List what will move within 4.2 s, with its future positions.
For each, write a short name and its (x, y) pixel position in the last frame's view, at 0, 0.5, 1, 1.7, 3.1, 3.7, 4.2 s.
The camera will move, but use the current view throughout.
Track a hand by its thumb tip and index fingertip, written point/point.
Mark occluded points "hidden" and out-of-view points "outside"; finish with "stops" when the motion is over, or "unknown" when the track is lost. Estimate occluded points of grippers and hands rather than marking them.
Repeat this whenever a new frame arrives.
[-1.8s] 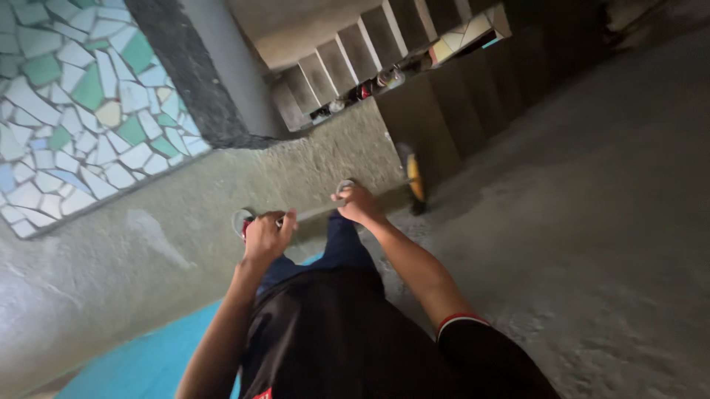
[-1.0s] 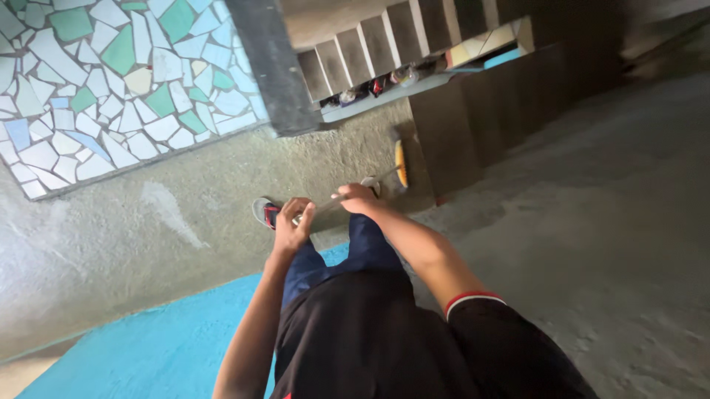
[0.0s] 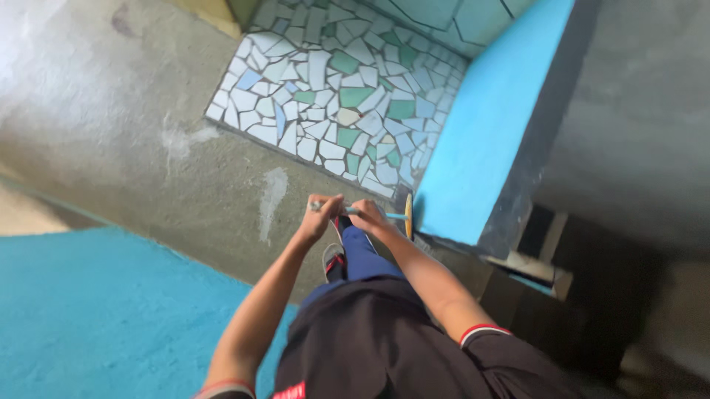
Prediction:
long-handled broom with yellow head and black bristles: (407, 217) (376, 163) (193, 127) (163, 70) outside outside outside
left hand: (335, 197)/(333, 214) (309, 141)/(308, 160) (135, 133)/(135, 145) (52, 84)/(67, 93) outside outside outside
right hand: (344, 210)/(350, 213) (322, 162)/(323, 164) (167, 148)/(171, 147) (115, 108)/(116, 104) outside outside outside

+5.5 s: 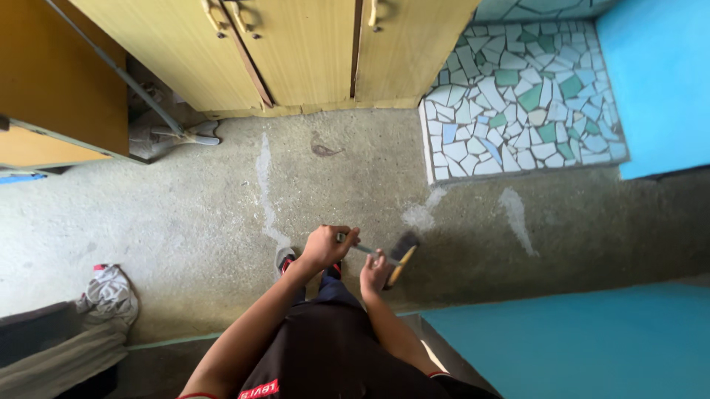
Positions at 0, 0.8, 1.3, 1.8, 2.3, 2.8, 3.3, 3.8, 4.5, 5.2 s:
long-handled broom with yellow head and black bristles: (399, 265) (390, 254) (319, 243) (307, 249) (410, 245) (399, 236) (355, 244) (354, 244) (374, 239) (307, 233)
left hand: (356, 232)/(354, 241) (305, 233)/(312, 243) (247, 250)/(252, 260) (231, 244)/(242, 250) (267, 248)/(271, 254) (289, 256)/(285, 268) (277, 257)/(271, 262) (286, 258)/(279, 259) (305, 259)/(297, 262) (258, 267)/(239, 266)
right hand: (369, 249)/(380, 244) (339, 238)/(340, 242) (276, 243)/(278, 250) (260, 244)/(263, 248) (323, 238)/(327, 240) (316, 242)/(323, 244) (299, 242)/(301, 242) (298, 248)/(300, 247) (315, 247)/(318, 245) (263, 244)/(262, 251)

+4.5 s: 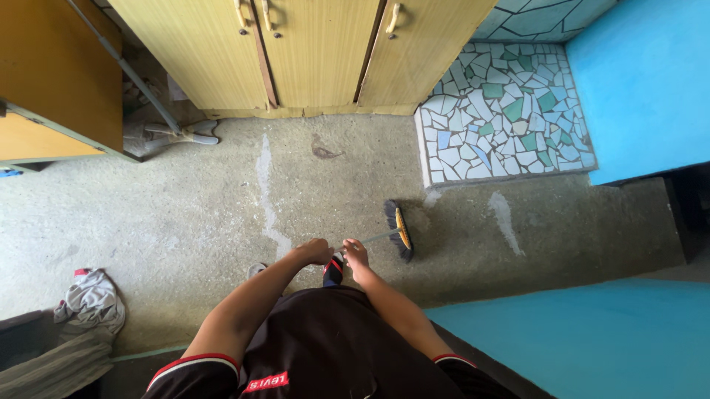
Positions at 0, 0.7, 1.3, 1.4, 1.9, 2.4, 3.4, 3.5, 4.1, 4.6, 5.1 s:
long-handled broom with yellow head and black bristles: (399, 229) (339, 222) (437, 233) (425, 228) (314, 220) (406, 226) (362, 205) (353, 199) (481, 246) (377, 226) (424, 232)
left hand: (333, 250)/(322, 254) (296, 254)/(274, 254) (335, 249)/(326, 252) (329, 247)/(321, 251) (245, 263)/(239, 274) (332, 244)/(325, 236) (352, 231)/(343, 233) (347, 225)/(340, 225) (358, 248)/(354, 244) (321, 240)/(311, 244) (343, 257)/(339, 252)
right hand: (342, 237)/(343, 236) (293, 234)/(290, 241) (358, 236)/(355, 239) (350, 239)/(350, 238) (265, 251)/(264, 254) (344, 234)/(339, 230) (340, 216)/(344, 216) (332, 211)/(336, 209) (391, 241)/(387, 244) (331, 230)/(329, 228) (364, 237)/(359, 240)

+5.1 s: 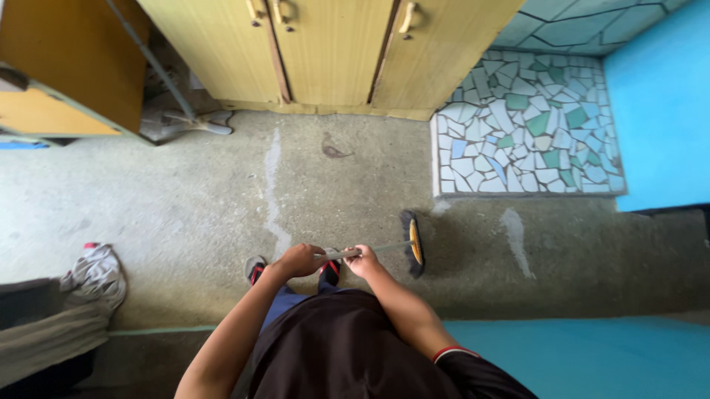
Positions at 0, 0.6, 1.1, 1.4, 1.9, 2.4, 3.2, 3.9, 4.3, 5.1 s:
long-handled broom with yellow head and black bristles: (414, 243) (434, 258) (408, 230) (412, 235) (408, 245) (404, 242) (321, 220) (316, 214) (397, 265) (347, 240)
left hand: (324, 260)/(322, 255) (337, 266)/(335, 261) (327, 261)/(326, 251) (329, 263)/(331, 252) (323, 249)/(326, 238) (315, 245)/(318, 236) (222, 253)/(231, 245) (231, 231)/(237, 223) (293, 253)/(299, 245) (254, 236)/(256, 229)
right hand: (353, 242)/(348, 244) (372, 248)/(365, 252) (352, 235)/(348, 239) (356, 238)/(353, 241) (353, 233)/(348, 241) (350, 232)/(345, 242) (272, 231)/(272, 241) (279, 212)/(282, 222) (345, 248)/(345, 254) (298, 226)/(302, 229)

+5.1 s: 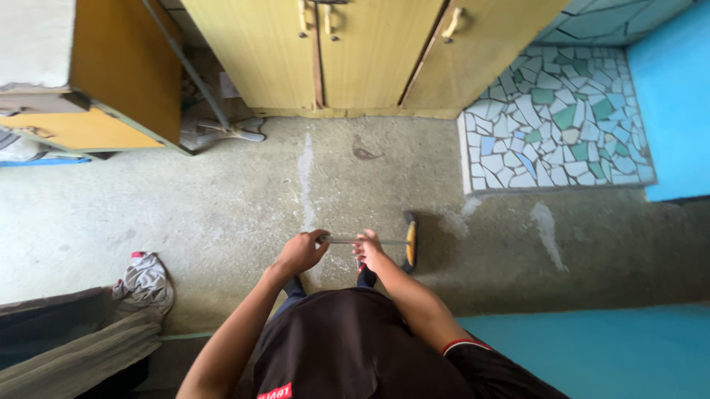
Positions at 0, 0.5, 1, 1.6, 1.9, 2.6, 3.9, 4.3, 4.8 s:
long-handled broom with yellow head and black bristles: (409, 243) (374, 230) (384, 235) (387, 238) (388, 238) (411, 233) (440, 238) (565, 273) (425, 218)
left hand: (328, 243)/(327, 236) (294, 245)/(297, 227) (297, 238)/(315, 236) (319, 246)/(337, 250) (326, 247)/(340, 248) (356, 253)/(353, 251) (364, 237)/(352, 238) (393, 256)/(377, 253) (356, 241)/(339, 246)
right hand: (356, 230)/(358, 232) (319, 235)/(324, 234) (333, 237)/(334, 236) (340, 240)/(343, 238) (346, 238)/(350, 237) (374, 234)/(375, 233) (387, 226)/(388, 226) (442, 250)/(443, 251) (373, 224)/(372, 224)

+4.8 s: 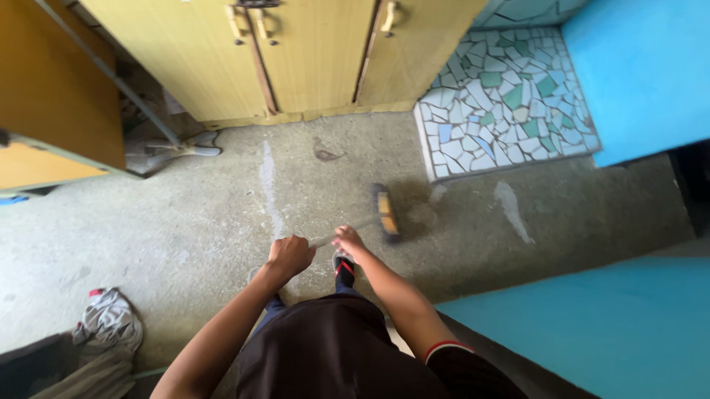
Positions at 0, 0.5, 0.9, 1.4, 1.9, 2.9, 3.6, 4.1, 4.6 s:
long-handled broom with yellow head and black bristles: (385, 214) (332, 216) (377, 216) (448, 235) (401, 216) (444, 250) (329, 214) (371, 213) (455, 240)
left hand: (318, 247)/(301, 255) (279, 249)/(268, 259) (324, 247)/(320, 252) (352, 244)/(353, 240) (317, 251)/(318, 242) (342, 257)/(337, 255) (306, 244)/(303, 245) (323, 252)/(322, 252) (345, 249)/(351, 248)
right hand: (336, 227)/(335, 227) (299, 232)/(297, 229) (341, 224)/(343, 223) (378, 232)/(382, 230) (337, 229)/(352, 227) (364, 244)/(372, 250) (310, 227)/(306, 233) (338, 227)/(336, 229) (374, 239)/(394, 236)

